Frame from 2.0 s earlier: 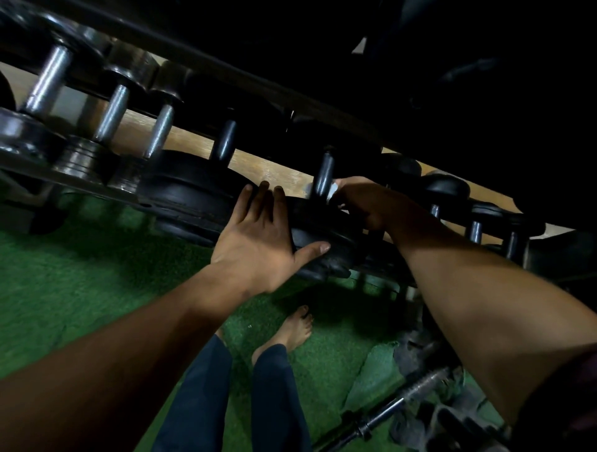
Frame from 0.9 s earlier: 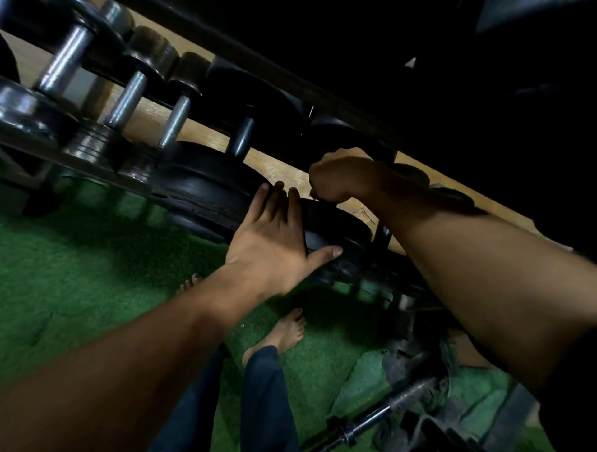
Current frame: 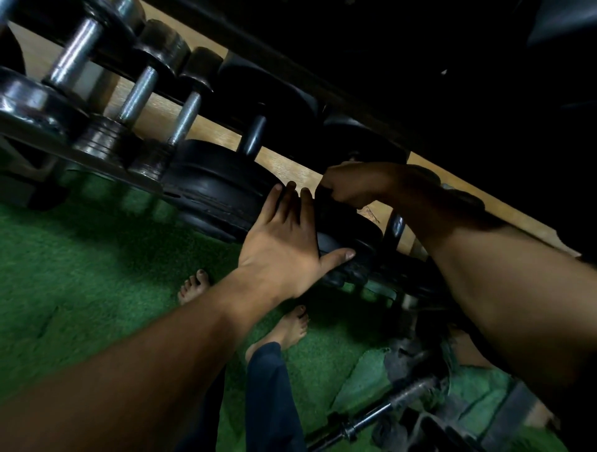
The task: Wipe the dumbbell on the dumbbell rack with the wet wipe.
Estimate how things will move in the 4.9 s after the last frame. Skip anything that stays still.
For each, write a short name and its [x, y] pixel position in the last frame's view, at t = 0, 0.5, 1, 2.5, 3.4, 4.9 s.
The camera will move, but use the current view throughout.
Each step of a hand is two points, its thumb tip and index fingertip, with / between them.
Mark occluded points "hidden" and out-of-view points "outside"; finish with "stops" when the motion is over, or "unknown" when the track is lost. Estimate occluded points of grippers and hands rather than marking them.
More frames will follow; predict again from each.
white wet wipe: hidden [346, 202] [381, 219] [398, 238] [391, 230] [407, 238]
left hand: [351, 251]/[303, 186] [352, 252]/[299, 186] [348, 251]/[299, 189] [396, 304]/[405, 260] [396, 313]/[405, 263] [393, 318]/[402, 264]
right hand: [338, 194]/[333, 205] [349, 208]/[345, 205] [386, 227]/[382, 217] [403, 239]/[402, 237] [402, 233]/[391, 232] [402, 237]/[405, 243]

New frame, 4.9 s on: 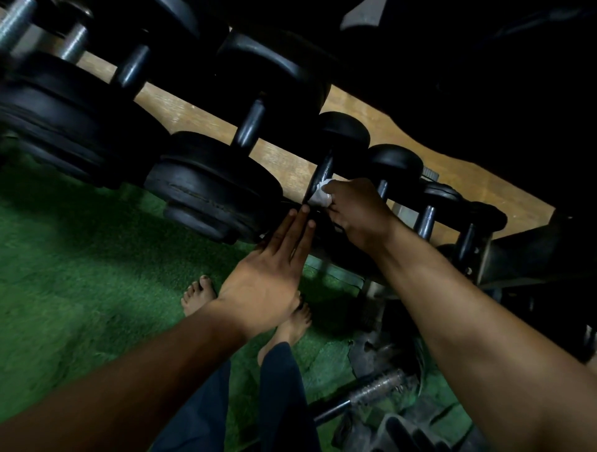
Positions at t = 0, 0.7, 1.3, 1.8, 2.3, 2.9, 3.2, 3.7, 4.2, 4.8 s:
white wet wipe: [322, 194] [326, 198] [341, 167] [303, 170] [311, 185] [321, 204] [324, 201] [354, 198] [360, 220] [364, 206]
left hand: [298, 285]/[305, 219] [305, 280]/[308, 215] [305, 278]/[304, 213] [303, 278]/[305, 214] [297, 289]/[300, 225] [298, 289]/[299, 222] [295, 289]/[299, 223] [312, 290]/[314, 228] [337, 297]/[358, 234] [339, 297]/[359, 234]
right hand: [317, 193]/[319, 200] [327, 207]/[321, 207] [338, 176]/[338, 172] [320, 166]/[323, 169] [307, 189]/[296, 195] [327, 214]/[324, 209] [330, 210]/[323, 208] [363, 209]/[362, 191] [363, 232]/[355, 233] [365, 223]/[357, 219]

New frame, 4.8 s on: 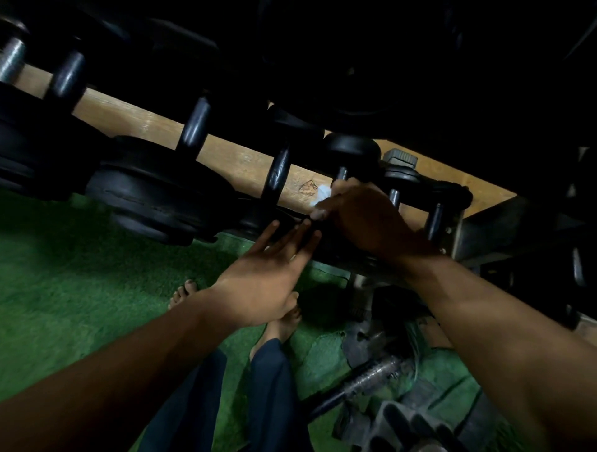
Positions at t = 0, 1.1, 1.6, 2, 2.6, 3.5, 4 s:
white wet wipe: [321, 195] [339, 222] [340, 221] [352, 181] [316, 215] [334, 220] [344, 223]
right hand: [322, 212]/[318, 209] [339, 225]/[338, 232] [344, 224]/[341, 229] [349, 185]/[352, 181] [323, 209]/[328, 210] [345, 229]/[345, 236] [345, 228]/[344, 219]

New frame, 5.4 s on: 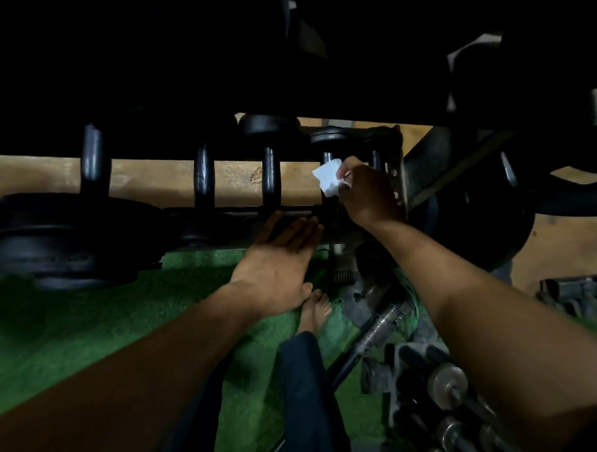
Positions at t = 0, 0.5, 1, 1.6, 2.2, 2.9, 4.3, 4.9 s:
white wet wipe: [329, 177] [330, 161] [345, 179] [343, 197] [325, 197] [339, 202] hidden [377, 197]
left hand: [319, 277]/[323, 216] [315, 276]/[323, 217] [312, 279]/[323, 219] [312, 278]/[322, 219] [307, 278]/[320, 220] [307, 278]/[319, 221] [311, 278]/[320, 221] [361, 269]/[370, 211]
right hand: [346, 183]/[341, 177] [343, 166]/[337, 157] [343, 179]/[342, 184] [347, 203]/[346, 204] [326, 207]/[339, 197] [350, 204]/[349, 203] [322, 201]/[328, 205] [383, 192]/[387, 196]

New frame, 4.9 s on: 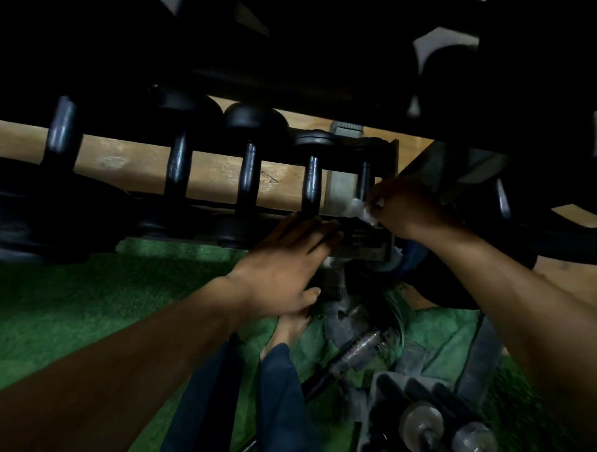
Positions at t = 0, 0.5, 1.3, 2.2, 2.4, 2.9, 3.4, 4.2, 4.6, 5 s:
white wet wipe: [360, 211] [352, 205] [367, 176] [377, 210] [371, 209] [376, 208] [369, 192] [356, 166] [377, 209] [385, 215]
left hand: [326, 285]/[344, 224] [331, 286]/[356, 229] [332, 284]/[356, 228] [331, 284]/[355, 228] [332, 284]/[356, 228] [330, 285]/[354, 229] [332, 281]/[354, 227] [331, 283]/[353, 227] [332, 282]/[353, 227] [336, 288]/[335, 225]
right hand: [366, 206]/[371, 212] [363, 205]/[353, 201] [385, 182]/[383, 179] [383, 219]/[385, 226] [386, 222]/[389, 228] [379, 215]/[388, 227] [346, 212]/[340, 216] [375, 178]/[373, 169] [382, 221]/[392, 225] [389, 228]/[385, 215]

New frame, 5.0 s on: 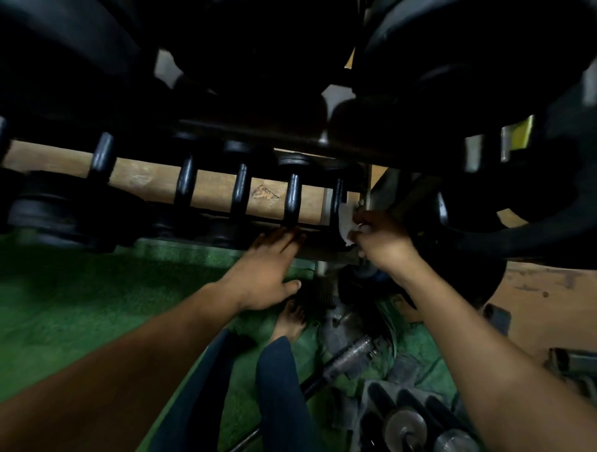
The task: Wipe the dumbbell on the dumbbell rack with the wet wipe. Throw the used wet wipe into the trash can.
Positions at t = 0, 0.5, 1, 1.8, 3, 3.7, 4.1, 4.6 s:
white wet wipe: [348, 222] [252, 272] outside hidden hidden hidden hidden hidden
left hand: [303, 280]/[305, 228] [163, 351]/[137, 276] outside unknown
right hand: [351, 232]/[349, 222] [249, 284]/[255, 287] outside unknown

